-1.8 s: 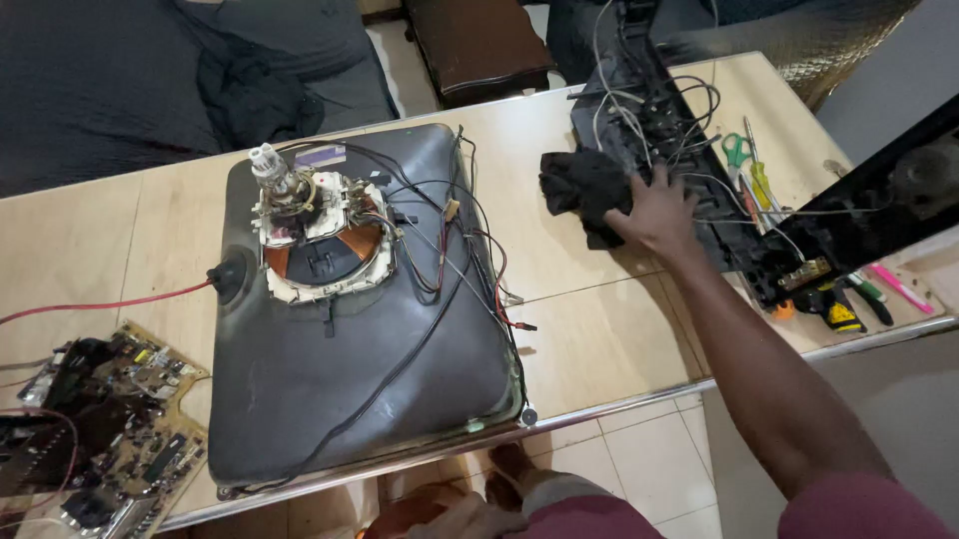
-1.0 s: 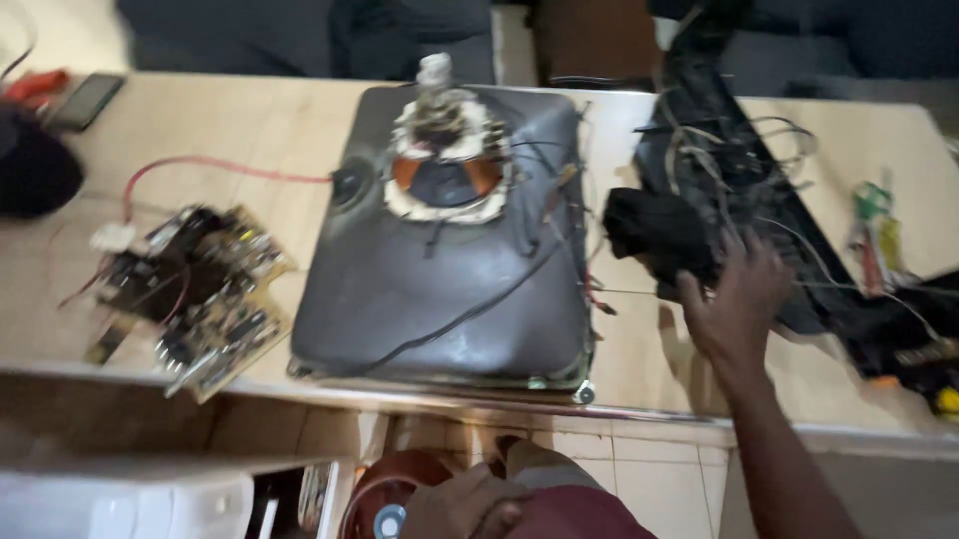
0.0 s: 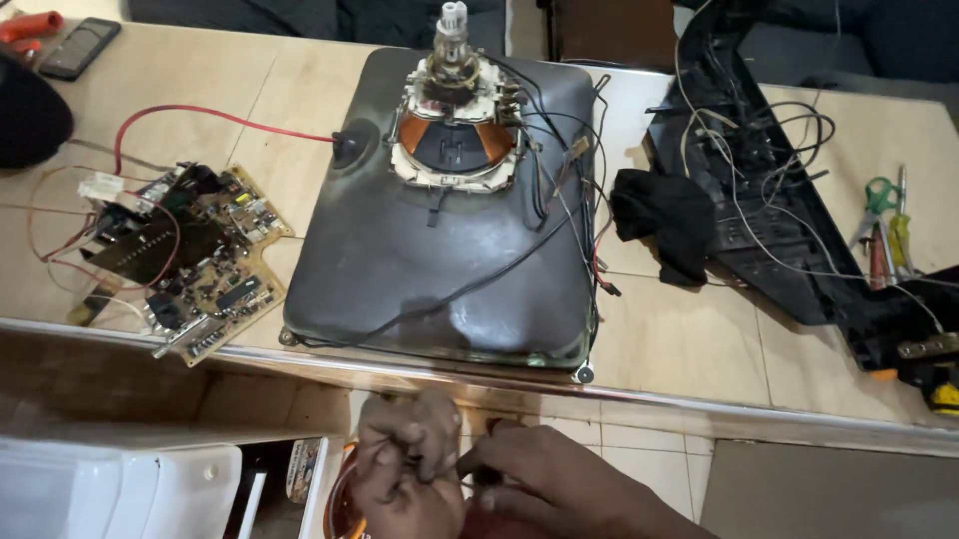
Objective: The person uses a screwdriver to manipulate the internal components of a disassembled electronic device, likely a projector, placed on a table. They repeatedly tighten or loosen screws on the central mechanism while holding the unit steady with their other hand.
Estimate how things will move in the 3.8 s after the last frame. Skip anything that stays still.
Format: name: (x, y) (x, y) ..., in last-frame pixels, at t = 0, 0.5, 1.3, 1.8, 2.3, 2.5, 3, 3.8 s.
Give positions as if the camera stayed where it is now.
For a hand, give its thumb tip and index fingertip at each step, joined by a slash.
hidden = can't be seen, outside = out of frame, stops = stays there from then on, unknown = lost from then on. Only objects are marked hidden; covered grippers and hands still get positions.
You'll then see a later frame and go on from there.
thin metal screwdriver tool: hidden (693, 365) (723, 361) stops
left hand: (392, 450)/(414, 439) (396, 463)/(404, 433) (523, 336)/(511, 282) (537, 332)/(520, 275) stops
right hand: (481, 500)/(465, 478) (626, 393)/(632, 388) (695, 347)/(704, 324) stops

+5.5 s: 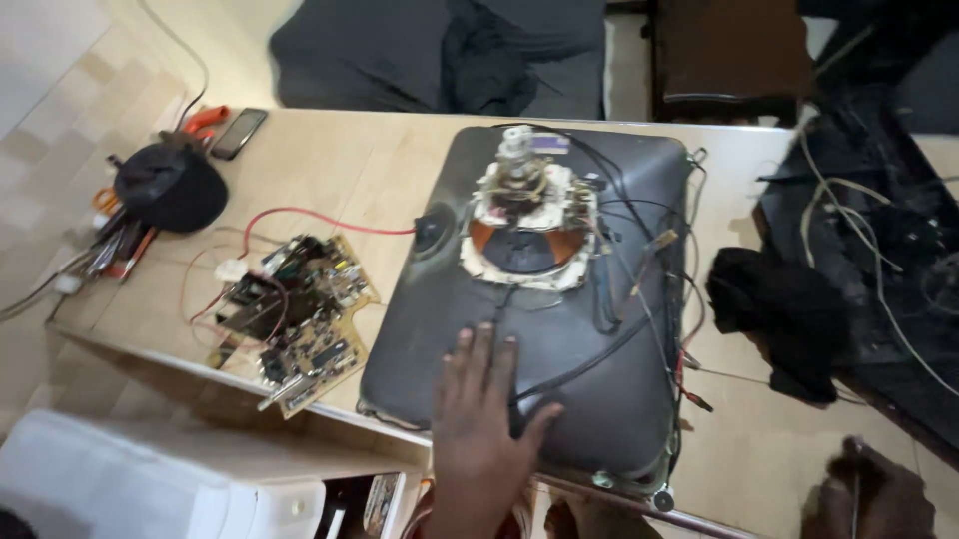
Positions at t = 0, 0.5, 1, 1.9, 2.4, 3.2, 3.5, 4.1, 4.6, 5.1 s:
grey CRT picture tube with copper yoke: (533, 293) (502, 309) (531, 294) (533, 310) (530, 313) stops
thin metal screwdriver tool: (856, 500) hidden hidden (740, 272) (594, 287) (548, 281) (552, 284) (536, 293) (531, 299) (521, 297)
left hand: (557, 402)/(507, 342) (558, 436)/(495, 360) (460, 376)/(393, 341) (538, 446)/(453, 415) (483, 418)/(438, 400) (519, 261)/(437, 188) (515, 259)/(439, 189) (516, 262)/(433, 191) (509, 260)/(432, 191) (507, 262)/(429, 190)

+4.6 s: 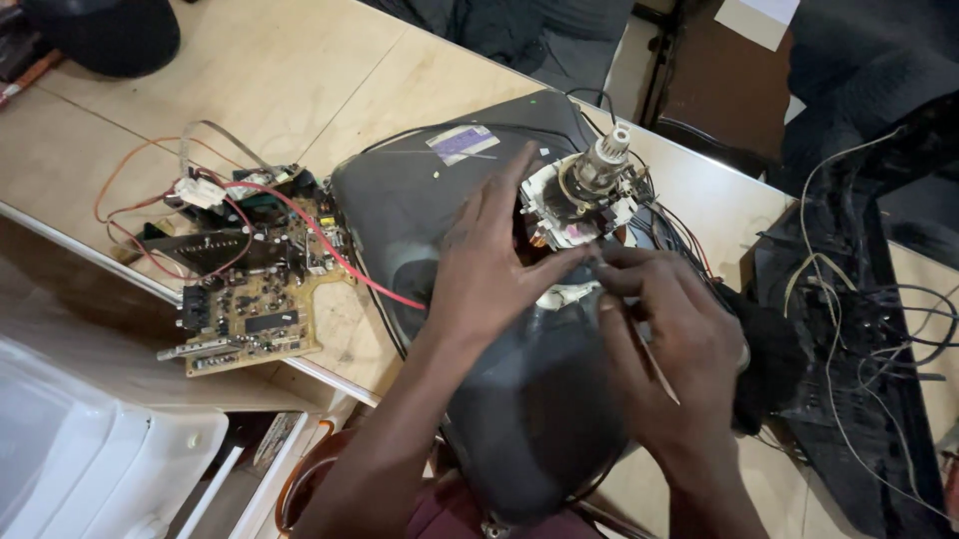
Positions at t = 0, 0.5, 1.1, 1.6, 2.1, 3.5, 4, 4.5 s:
thin metal screwdriver tool: (635, 325) (627, 320) (644, 305) (662, 317) (653, 320) (695, 343) (671, 330) (769, 463)
left hand: (591, 258)/(525, 144) (584, 258)/(525, 143) (583, 263)/(525, 146) (577, 262)/(529, 145) (580, 262)/(529, 147) (589, 256)/(593, 218) (606, 250)/(611, 220) (629, 399)/(631, 381)
right hand: (607, 307)/(610, 285) (605, 309)/(602, 272) (623, 305)/(614, 265) (623, 315)/(613, 279) (625, 316)/(616, 279) (667, 339)/(653, 303) (649, 331)/(636, 295) (744, 480)/(723, 457)

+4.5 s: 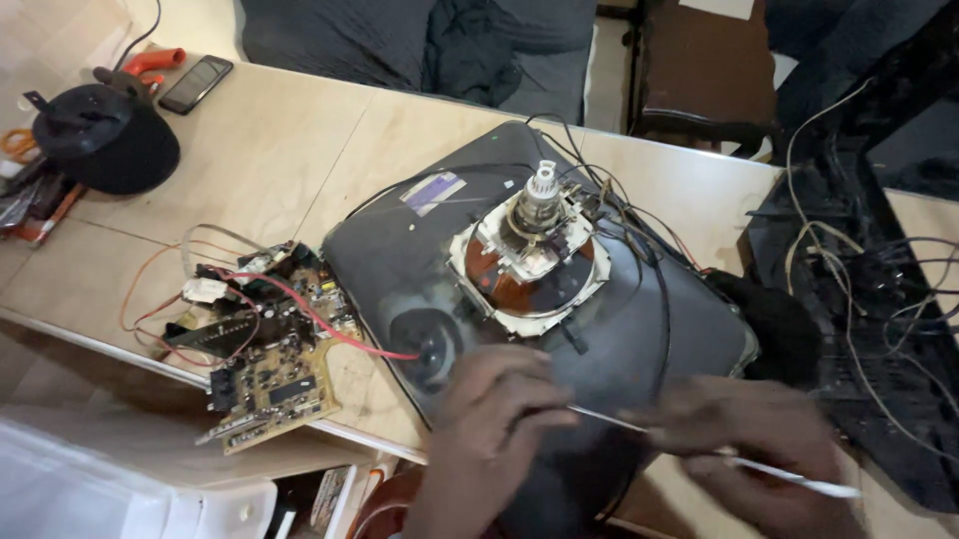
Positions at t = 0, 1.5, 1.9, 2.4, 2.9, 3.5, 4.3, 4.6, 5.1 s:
thin metal screwdriver tool: (707, 451) (632, 428) (590, 333) (588, 333) (587, 336) (658, 355) (571, 334) (583, 330) (576, 322)
left hand: (569, 413)/(563, 396) (500, 375)/(500, 362) (514, 280)/(451, 209) (512, 279)/(458, 211) (518, 287)/(458, 241) (496, 347)/(459, 314) (520, 276)/(441, 201) stops
right hand: (688, 472)/(664, 453) (612, 434)/(566, 400) (556, 317)/(559, 309) (554, 322)/(563, 319) (551, 320)/(557, 310) (646, 366)/(635, 326) (553, 327)/(551, 318) stops

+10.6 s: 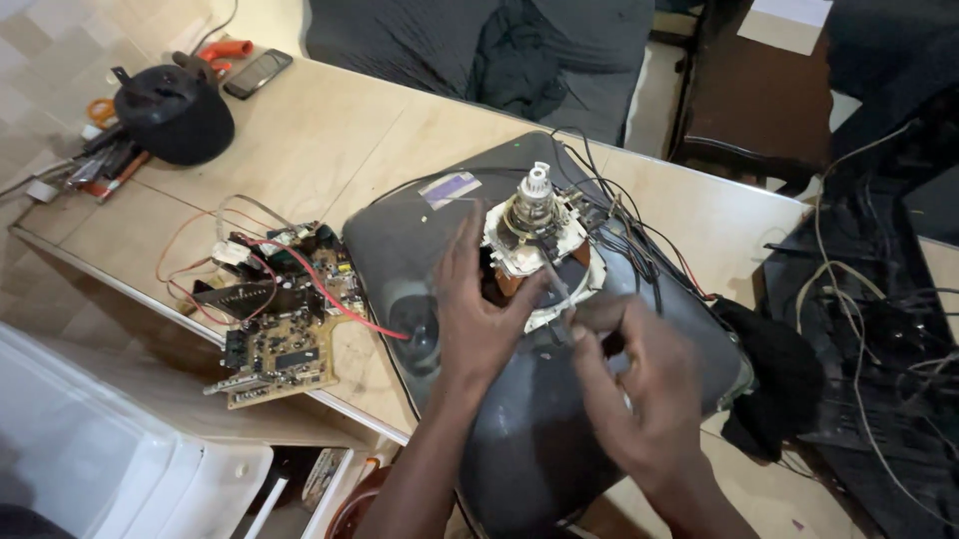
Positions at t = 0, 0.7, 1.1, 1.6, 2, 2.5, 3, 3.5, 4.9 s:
thin metal screwdriver tool: (589, 337) (587, 342) (586, 359) (590, 365) (588, 359) (592, 369) (590, 346) stops

